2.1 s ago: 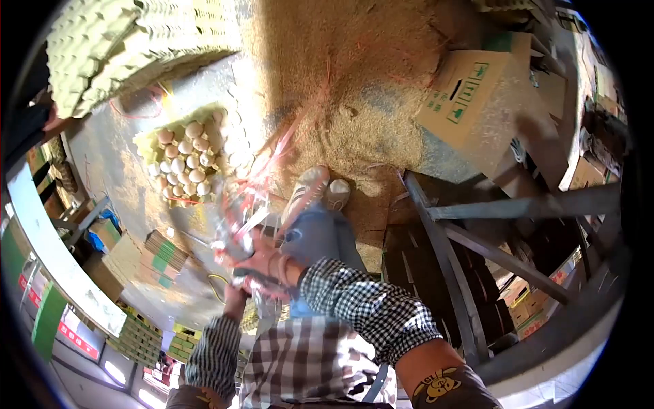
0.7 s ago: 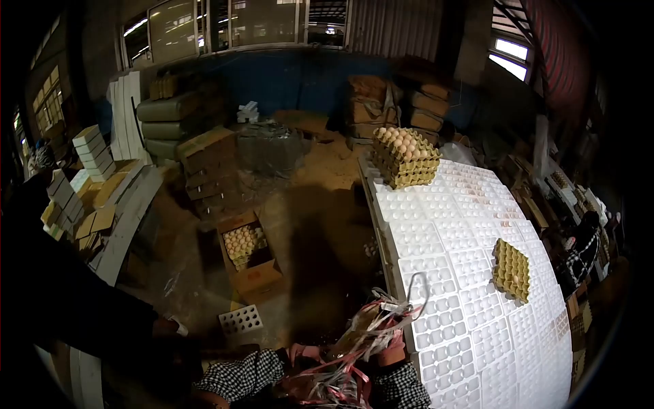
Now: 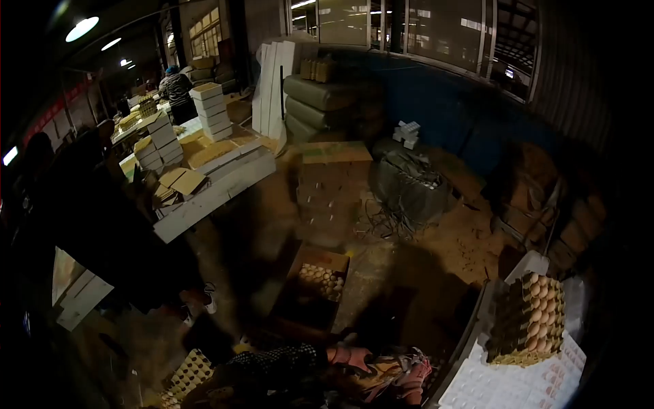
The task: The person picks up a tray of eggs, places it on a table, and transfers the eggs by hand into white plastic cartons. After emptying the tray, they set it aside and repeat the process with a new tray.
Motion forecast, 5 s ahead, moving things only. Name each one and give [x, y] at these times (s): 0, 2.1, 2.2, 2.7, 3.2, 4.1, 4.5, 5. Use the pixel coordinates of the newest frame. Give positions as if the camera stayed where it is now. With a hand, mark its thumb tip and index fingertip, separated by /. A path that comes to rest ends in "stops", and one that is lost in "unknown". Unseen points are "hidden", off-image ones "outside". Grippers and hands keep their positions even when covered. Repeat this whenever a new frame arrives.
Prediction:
bundle of plastic straps: [390, 376] [418, 210] [418, 198] [427, 170] stops
stack of egg trays with partly filled top: [526, 319] [526, 319] [526, 319] [526, 319] [526, 319] [526, 319] [536, 324] [541, 330]
left hand: [369, 370]/[375, 363] [450, 158]/[454, 165] [447, 155]/[448, 155] [425, 166]/[424, 161] [455, 222]/[454, 223] [548, 279]/[546, 294] [549, 306]/[544, 320] [566, 282]/[565, 296]
right hand: [398, 361]/[409, 352] [443, 162]/[445, 167] [441, 157]/[448, 159] [461, 189]/[465, 195] [488, 217]/[493, 225] [512, 338]/[507, 360] [547, 348]/[534, 358] [537, 367]/[534, 370]

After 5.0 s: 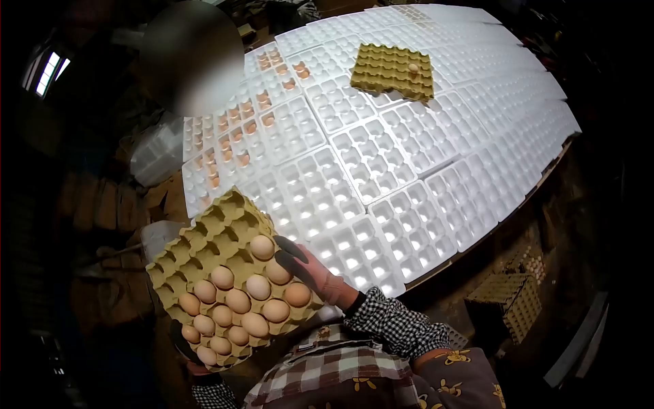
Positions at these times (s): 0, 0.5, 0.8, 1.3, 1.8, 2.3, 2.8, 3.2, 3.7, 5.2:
stack of egg trays with partly filled top: [233, 281] [427, 171] [467, 162] stops
yellow pulp egg tray: hidden [250, 275] [250, 275] [250, 275] [257, 274] [320, 236] stops
handful of brown eggs: hidden hidden hidden hidden hidden hidden [286, 280] [269, 233] [231, 282] hidden
handful of brown eggs: hidden hidden hidden hidden hidden hidden [307, 268] [305, 242] [266, 269] hidden
left hand: [169, 325]/[179, 304] [362, 195]/[372, 183] [432, 158]/[426, 153] [207, 300]/[206, 294] [216, 294]/[215, 285] [287, 294]/[276, 270] [288, 290]/[279, 267] [274, 252]/[279, 237] [223, 281]/[226, 273] [258, 204]/[260, 190]
right hand: [284, 257]/[278, 239] [493, 172]/[479, 164] [511, 171]/[502, 166] [347, 238]/[342, 223] [301, 249]/[304, 237] [341, 273]/[335, 246] [309, 280]/[302, 265] [306, 260]/[296, 240] [267, 263]/[262, 257] [319, 181]/[310, 175]

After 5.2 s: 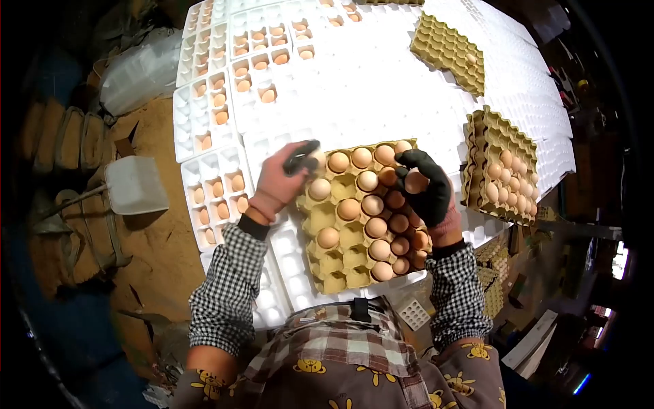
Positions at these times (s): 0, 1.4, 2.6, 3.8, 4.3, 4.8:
handful of brown eggs: [411, 179] [383, 139] hidden hidden hidden hidden
handful of brown eggs: [313, 162] [226, 187] hidden hidden hidden hidden
handful of brown eggs: hidden hidden hidden [427, 139] [408, 206] [252, 263]
left hand: [313, 167]/[314, 147] [228, 191]/[224, 178] [189, 163]/[175, 146] [397, 212]/[399, 189] [344, 288]/[343, 269] [230, 277]/[211, 260]
right hand: [422, 166]/[409, 154] [373, 151]/[364, 136] [369, 109]/[372, 72] [423, 162]/[419, 136] [428, 197]/[396, 190] [252, 282]/[245, 265]

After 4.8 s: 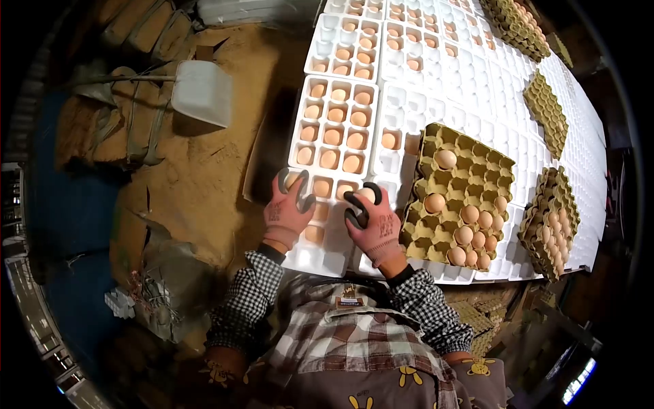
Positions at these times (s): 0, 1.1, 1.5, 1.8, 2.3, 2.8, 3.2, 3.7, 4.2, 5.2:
yellow pulp egg tray: [459, 197] [459, 197] [459, 197] [459, 197] [459, 197] [459, 197] [459, 197] [459, 197] [459, 197] [487, 227]
handful of brown eggs: [360, 196] [346, 218] hidden hidden hidden hidden hidden hidden hidden hidden
handful of brown eggs: hidden hidden hidden hidden [459, 255] [486, 222] [484, 267] [312, 268] hidden hidden
handful of brown eggs: hidden hidden hidden hidden [481, 259] [502, 269] [498, 237] [381, 278] [379, 266] hidden
left hand: [312, 205]/[302, 179] [281, 240]/[267, 223] [282, 225]/[275, 218] [340, 235]/[342, 219] [448, 273]/[463, 251] [479, 249]/[487, 227] [479, 293]/[485, 262] [315, 277]/[313, 254] [295, 267]/[288, 242] [445, 242]/[436, 211]
right hand: [348, 216]/[352, 196] [349, 242]/[356, 222] [397, 296]/[400, 273] [496, 272]/[503, 256] [473, 278]/[483, 257] [501, 272]/[504, 257] [490, 257]/[498, 235] [374, 302]/[382, 272] [375, 275]/[397, 254] [520, 247]/[516, 238]

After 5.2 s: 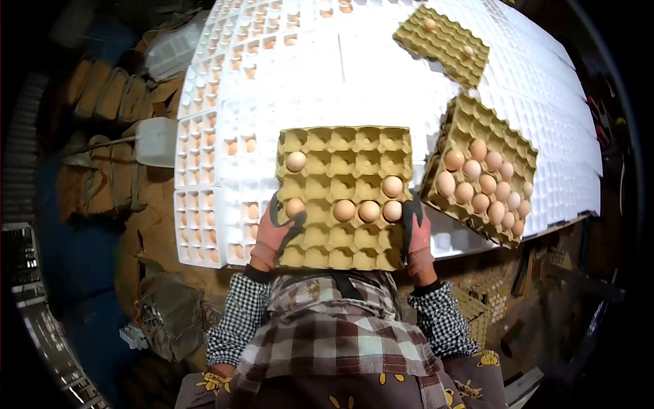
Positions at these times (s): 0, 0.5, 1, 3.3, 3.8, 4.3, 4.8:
left hand: [296, 224]/[278, 195] [338, 219]/[335, 188] [243, 244]/[225, 226] [272, 280]/[273, 276] [308, 221]/[312, 222] [312, 199]/[314, 204] [304, 192]/[300, 192]
right hand: [410, 211]/[410, 201] [415, 234]/[421, 215] [391, 204]/[395, 176] [222, 210]/[200, 200] [233, 176]/[215, 162] [223, 191]/[206, 180] [227, 198]/[209, 188]

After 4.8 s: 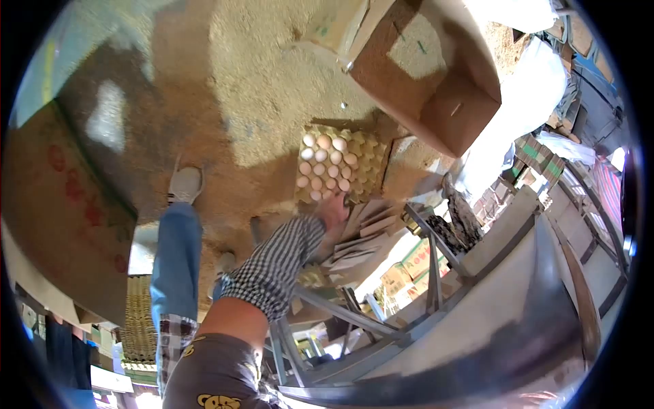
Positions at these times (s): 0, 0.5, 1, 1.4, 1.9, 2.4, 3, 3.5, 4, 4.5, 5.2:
yellow pulp egg tray: [387, 406] [387, 406] [399, 405] [376, 386] [349, 383] stops
handful of brown eggs: hidden hidden hidden hidden hidden [422, 406] [474, 394] [480, 383] [479, 366] [492, 338] hidden
handful of brown eggs: hidden hidden hidden hidden hidden outside [416, 397] outside outside hidden hidden
left hand: [346, 210]/[343, 190] [276, 397]/[280, 383] outside outside outside outside/[424, 405] [479, 397]/[475, 382] [471, 391]/[490, 377] [477, 376]/[496, 361] [479, 352]/[490, 341] [454, 389]/[460, 376]
right hand: [485, 344]/[514, 324] [481, 367]/[517, 342] outside outside outside outside [403, 406]/[418, 397] outside outside [464, 383]/[469, 378] [419, 397]/[421, 389]

